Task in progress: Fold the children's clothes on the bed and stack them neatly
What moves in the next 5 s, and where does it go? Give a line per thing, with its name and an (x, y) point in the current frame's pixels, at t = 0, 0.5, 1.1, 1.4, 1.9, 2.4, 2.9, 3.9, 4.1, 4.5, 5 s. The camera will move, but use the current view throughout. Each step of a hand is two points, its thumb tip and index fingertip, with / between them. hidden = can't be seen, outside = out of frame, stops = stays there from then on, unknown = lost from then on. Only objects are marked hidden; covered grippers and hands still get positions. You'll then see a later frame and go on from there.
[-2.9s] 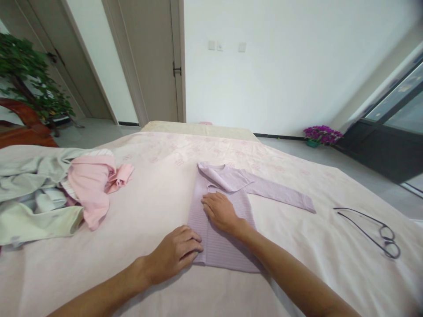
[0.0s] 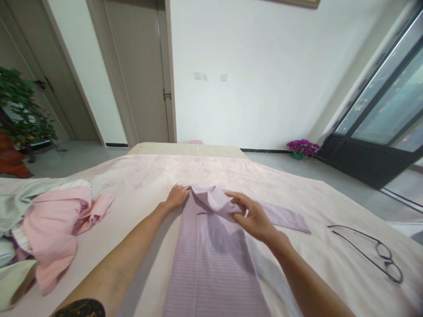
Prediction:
lilac long-sleeved children's shirt: (215, 242) (214, 241) (213, 242) (212, 241) (213, 243) (215, 248) (218, 252) (215, 254) (214, 254) (211, 252) (203, 252)
right hand: (235, 213)/(226, 197) (193, 285)/(191, 285) (181, 309)/(181, 301) (179, 312)/(181, 303) outside (225, 271)/(219, 242) (259, 239)/(252, 228) (236, 202)/(234, 188) (235, 220)/(232, 210) (246, 266)/(244, 240) (219, 257)/(219, 232)

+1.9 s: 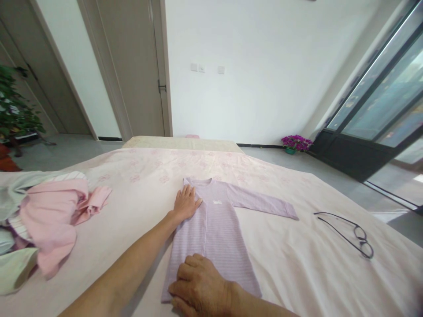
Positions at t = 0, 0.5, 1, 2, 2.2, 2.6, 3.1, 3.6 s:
lilac long-sleeved children's shirt: (209, 229) (211, 233) (214, 236) (211, 238) (210, 239) (207, 237) (200, 236) (197, 236)
left hand: (201, 199)/(195, 188) (208, 257)/(208, 230) (207, 274)/(213, 248) (194, 198)/(202, 198) unknown
right hand: (170, 311)/(179, 298) (220, 252)/(215, 227) (251, 225)/(246, 215) (231, 191)/(229, 178) (230, 207)/(227, 199) (240, 248)/(238, 226) (215, 241)/(215, 219) (212, 273)/(206, 257)

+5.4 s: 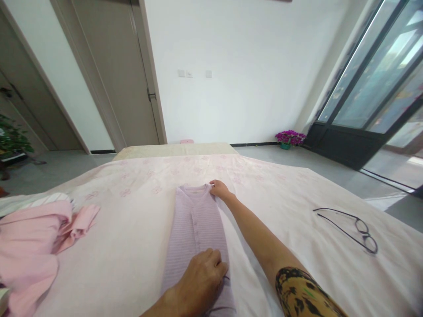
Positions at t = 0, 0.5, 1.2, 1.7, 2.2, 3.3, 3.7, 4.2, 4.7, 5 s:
lilac long-sleeved children's shirt: (197, 240) (197, 246) (197, 254) (196, 250) (190, 213) (192, 221) stops
left hand: (219, 277)/(223, 275) (209, 302)/(223, 282) (182, 267)/(183, 254) (185, 201)/(181, 204) (174, 179)/(171, 175) (208, 250)/(206, 250) (208, 249)/(206, 249) (208, 247)/(205, 251) (213, 259)/(213, 256) (212, 257)/(212, 257)
right hand: (212, 193)/(211, 185) (218, 196)/(218, 187) (235, 254)/(231, 247) (208, 198)/(212, 197) (206, 177)/(209, 174) (220, 247)/(217, 246) (214, 248)/(217, 245) (217, 254)/(217, 255) (218, 256)/(219, 258) (217, 252)/(219, 255)

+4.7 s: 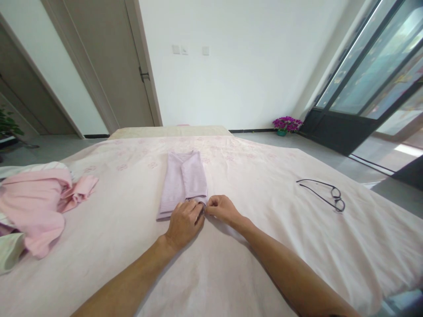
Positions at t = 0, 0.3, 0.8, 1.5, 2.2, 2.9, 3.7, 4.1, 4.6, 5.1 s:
left hand: (203, 213)/(203, 211) (203, 212)/(203, 213) (202, 218)/(206, 214) (197, 219)/(201, 221) (194, 212)/(195, 207) (190, 212)/(192, 212) (188, 206)/(191, 200) (189, 202)/(190, 203) (179, 197)/(182, 196) (186, 198)/(189, 199)
right hand: (208, 211)/(209, 213) (207, 208)/(209, 211) (214, 208)/(209, 205) (209, 207)/(207, 205) (212, 210)/(207, 207) (211, 214)/(204, 211) (212, 203)/(205, 198) (210, 200)/(206, 200) stops

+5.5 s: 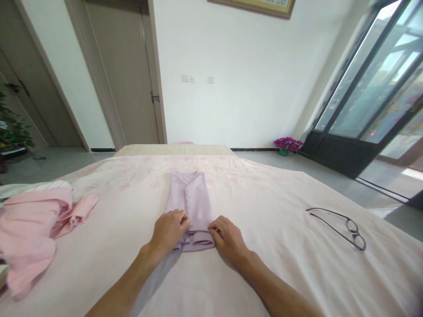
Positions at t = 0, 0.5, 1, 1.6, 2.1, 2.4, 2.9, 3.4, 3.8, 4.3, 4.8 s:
left hand: (188, 219)/(185, 224) (185, 189)/(185, 190) (189, 185)/(188, 190) (185, 187)/(184, 190) (173, 179)/(171, 178) (174, 175)/(174, 177) (176, 175)/(172, 173) (195, 203)/(197, 191) (191, 195)/(195, 190) (191, 197)/(195, 191) (193, 201)/(195, 191)
right hand: (214, 230)/(210, 231) (216, 220)/(211, 218) unknown

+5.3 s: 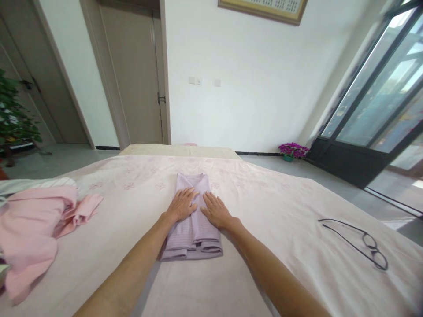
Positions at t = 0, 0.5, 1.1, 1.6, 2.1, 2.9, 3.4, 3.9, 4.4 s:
lilac long-sleeved children's shirt: (193, 215) (193, 215) (193, 215) (192, 213) (192, 227) (190, 211) stops
left hand: (196, 204)/(199, 193) (194, 222)/(198, 207) (157, 244)/(170, 237) (168, 236)/(175, 233) (164, 261)/(170, 254) (170, 215)/(163, 224) (167, 217)/(165, 216) (170, 214)/(167, 216) (170, 215)/(166, 217)
right hand: (202, 208)/(204, 195) (202, 230)/(202, 210) (225, 238)/(214, 234) (218, 234)/(208, 227) (221, 254)/(208, 247) (211, 211)/(211, 215) (212, 215)/(212, 209) (213, 214)/(214, 208) (211, 212)/(213, 213)

